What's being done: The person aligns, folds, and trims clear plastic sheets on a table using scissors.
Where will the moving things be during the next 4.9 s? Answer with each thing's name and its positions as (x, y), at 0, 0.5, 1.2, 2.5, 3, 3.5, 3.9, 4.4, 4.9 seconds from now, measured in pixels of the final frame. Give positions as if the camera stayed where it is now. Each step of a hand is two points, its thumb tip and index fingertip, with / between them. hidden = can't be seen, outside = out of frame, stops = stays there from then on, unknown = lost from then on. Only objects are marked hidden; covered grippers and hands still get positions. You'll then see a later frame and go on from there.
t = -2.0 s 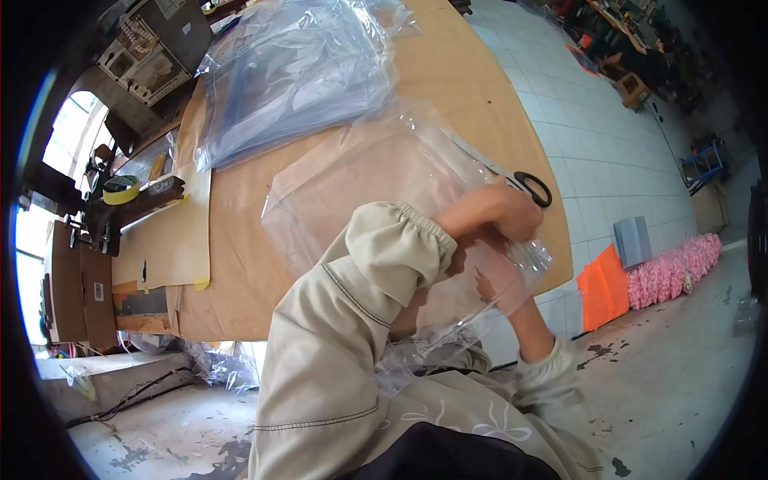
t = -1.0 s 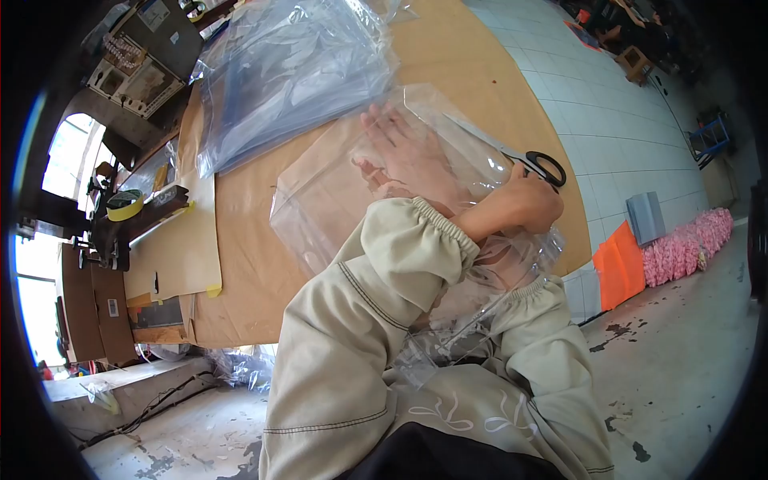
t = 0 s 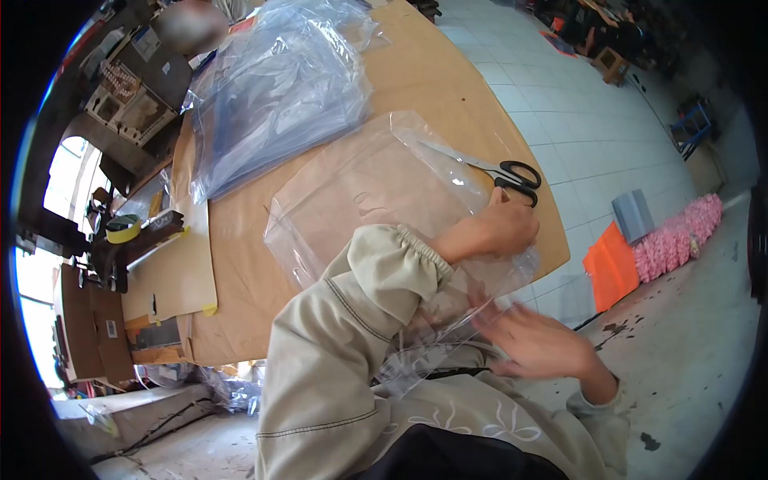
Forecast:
clear plastic bag: (390, 222) (376, 226) (378, 228) (389, 200) (383, 236) (383, 245) (381, 237) (373, 213) (239, 85)
left hand: (524, 240)/(517, 235) (511, 264)/(521, 246) (381, 107)/(359, 110) (267, 139)/(264, 118) (299, 214)/(287, 189) (350, 251)/(316, 205) (332, 208)/(320, 159) (313, 257)/(274, 199) (192, 72)/(186, 46)
right hand: (492, 359)/(483, 320) (405, 128)/(407, 147) (397, 128)/(398, 121) (467, 63)/(462, 65) (447, 129)/(459, 108) (397, 186)/(398, 146) (381, 174)/(364, 139) (394, 104)/(391, 108) (290, 18)/(288, 23)

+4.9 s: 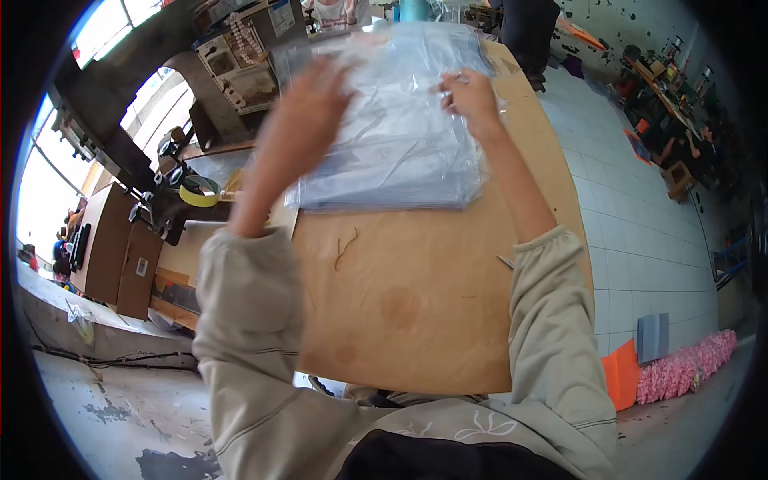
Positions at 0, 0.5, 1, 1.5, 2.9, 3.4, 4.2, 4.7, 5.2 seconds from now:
clear plastic bag: (384, 126) (380, 145) (375, 149) (403, 121) (408, 147) (409, 148) (409, 150) (412, 129) (412, 129)
left hand: (352, 97)/(353, 65) (451, 196)/(442, 148) (404, 215)/(397, 165) (404, 184)/(412, 147) (371, 105)/(357, 91) (369, 104)/(351, 91) (368, 104)/(350, 90) (332, 84)/(314, 71) (255, 40)/(250, 42)
right hand: (444, 76)/(440, 79) (444, 136)/(452, 134) (432, 119)/(449, 106) (465, 108)/(472, 111) (436, 102)/(443, 87) (448, 93)/(446, 89) (457, 92)/(451, 95) (322, 214)/(322, 190) outside

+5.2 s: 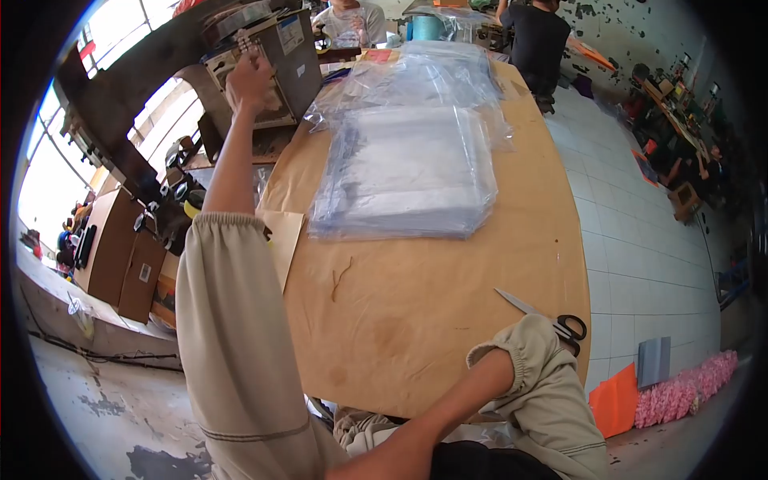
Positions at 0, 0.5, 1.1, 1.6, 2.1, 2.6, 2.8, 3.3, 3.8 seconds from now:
stack of clear plastic bags: (406, 175) (398, 171) (392, 172) (387, 171) (397, 170) stops
left hand: (262, 59)/(257, 60) (343, 206)/(351, 184) (345, 203)/(344, 190) (335, 172)/(332, 163) (344, 199)/(346, 186) (345, 179)/(339, 177) (342, 174)/(339, 165) (346, 196)/(350, 186) (344, 182)/(342, 178)
right hand: outside (382, 210)/(373, 182) (398, 184)/(381, 172) (395, 191)/(385, 169) (401, 182)/(396, 173) (390, 191)/(397, 180) (403, 175)/(390, 167) (416, 163)/(406, 158) (393, 187)/(399, 178)

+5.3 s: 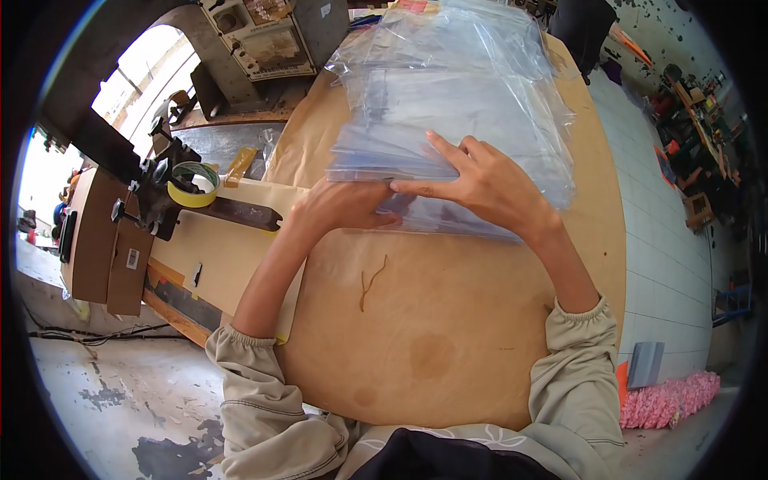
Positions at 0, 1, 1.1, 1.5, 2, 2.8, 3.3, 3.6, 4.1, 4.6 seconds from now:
clear plastic bag: hidden hidden hidden hidden hidden hidden (470, 49) (447, 45) (446, 40) (526, 331)
stack of clear plastic bags: (454, 142) (461, 116) (462, 119) (456, 137) (463, 114) (472, 80) (448, 151) (444, 158) stops
left hand: (394, 219)/(402, 191) (402, 206)/(411, 173) (396, 222)/(409, 184) (389, 179)/(396, 165) (390, 203)/(400, 188) (422, 212)/(430, 190) (401, 239)/(400, 235) (402, 249)/(396, 237) (404, 247)/(395, 230) (419, 257)/(423, 236)
right hand: (451, 173)/(397, 185) (505, 134)/(460, 109) (507, 140)/(458, 125) (454, 170)/(459, 166) (493, 147)/(487, 141) (517, 128)/(512, 122) (426, 226)/(413, 225) (515, 58)/(525, 63) (528, 18)/(522, 21) (533, 421)/(517, 405)

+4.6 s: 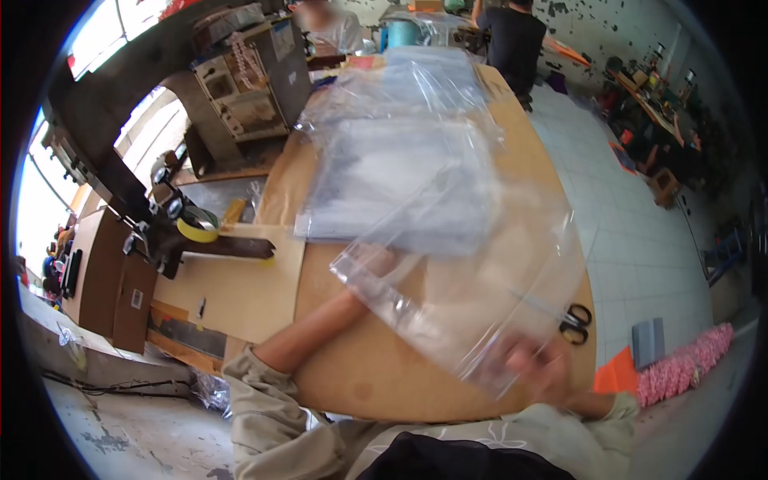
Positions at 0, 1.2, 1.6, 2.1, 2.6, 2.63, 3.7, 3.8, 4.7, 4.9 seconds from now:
clear plastic bag: (468, 274) (431, 407) (458, 388) (465, 378) (484, 380) (487, 379) (489, 390) (491, 391) (465, 390) (456, 398)
left hand: (392, 273)/(393, 256) (458, 433)/(468, 410) (526, 398)/(523, 360) (492, 418)/(491, 409) (531, 425)/(521, 421) (533, 432)/(526, 427) (481, 322)/(471, 304) (483, 316)/(472, 305) (399, 399)/(378, 382) (381, 382)/(356, 364)
right hand: (510, 362)/(493, 355) (552, 362)/(549, 351) (532, 436)/(534, 430) (510, 440)/(507, 437) (516, 430)/(515, 417) (515, 426)/(517, 411) (459, 341)/(464, 315) (462, 338)/(470, 317) (402, 363)/(383, 344) (381, 348)/(376, 326)

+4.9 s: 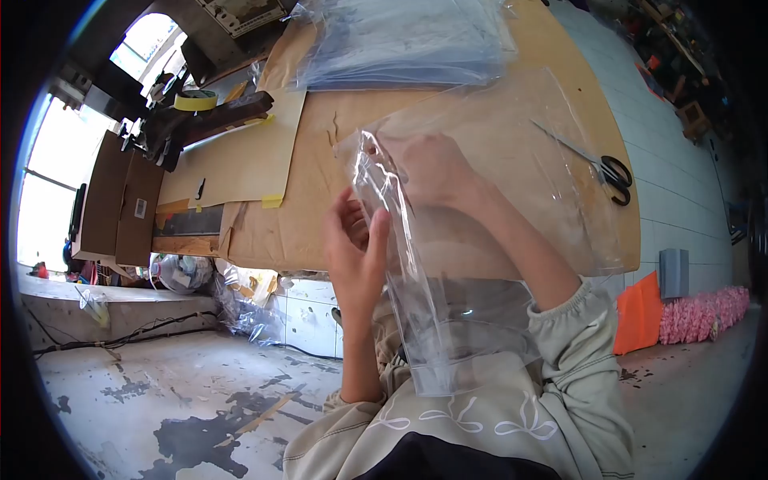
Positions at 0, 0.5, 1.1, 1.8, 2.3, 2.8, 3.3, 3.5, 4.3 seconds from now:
clear plastic bag: (486, 222) (468, 236) (469, 210) (484, 209) (479, 213) (482, 207) (483, 208) (484, 214) (449, 214)
left hand: (386, 205)/(358, 191) (330, 152)/(345, 151) (337, 182)/(340, 161) (334, 151)/(346, 147) (331, 159)/(331, 149) (345, 158)/(350, 145) (352, 154)/(346, 146) (353, 153)/(348, 143) (339, 159)/(324, 128)
right hand: (388, 176)/(381, 150) (368, 166)/(370, 135) (364, 153)/(356, 134) (391, 159)/(380, 124) (377, 164)/(368, 124) (374, 163)/(365, 130) (371, 173)/(365, 149) (389, 185)/(378, 151) (438, 394)/(405, 356)

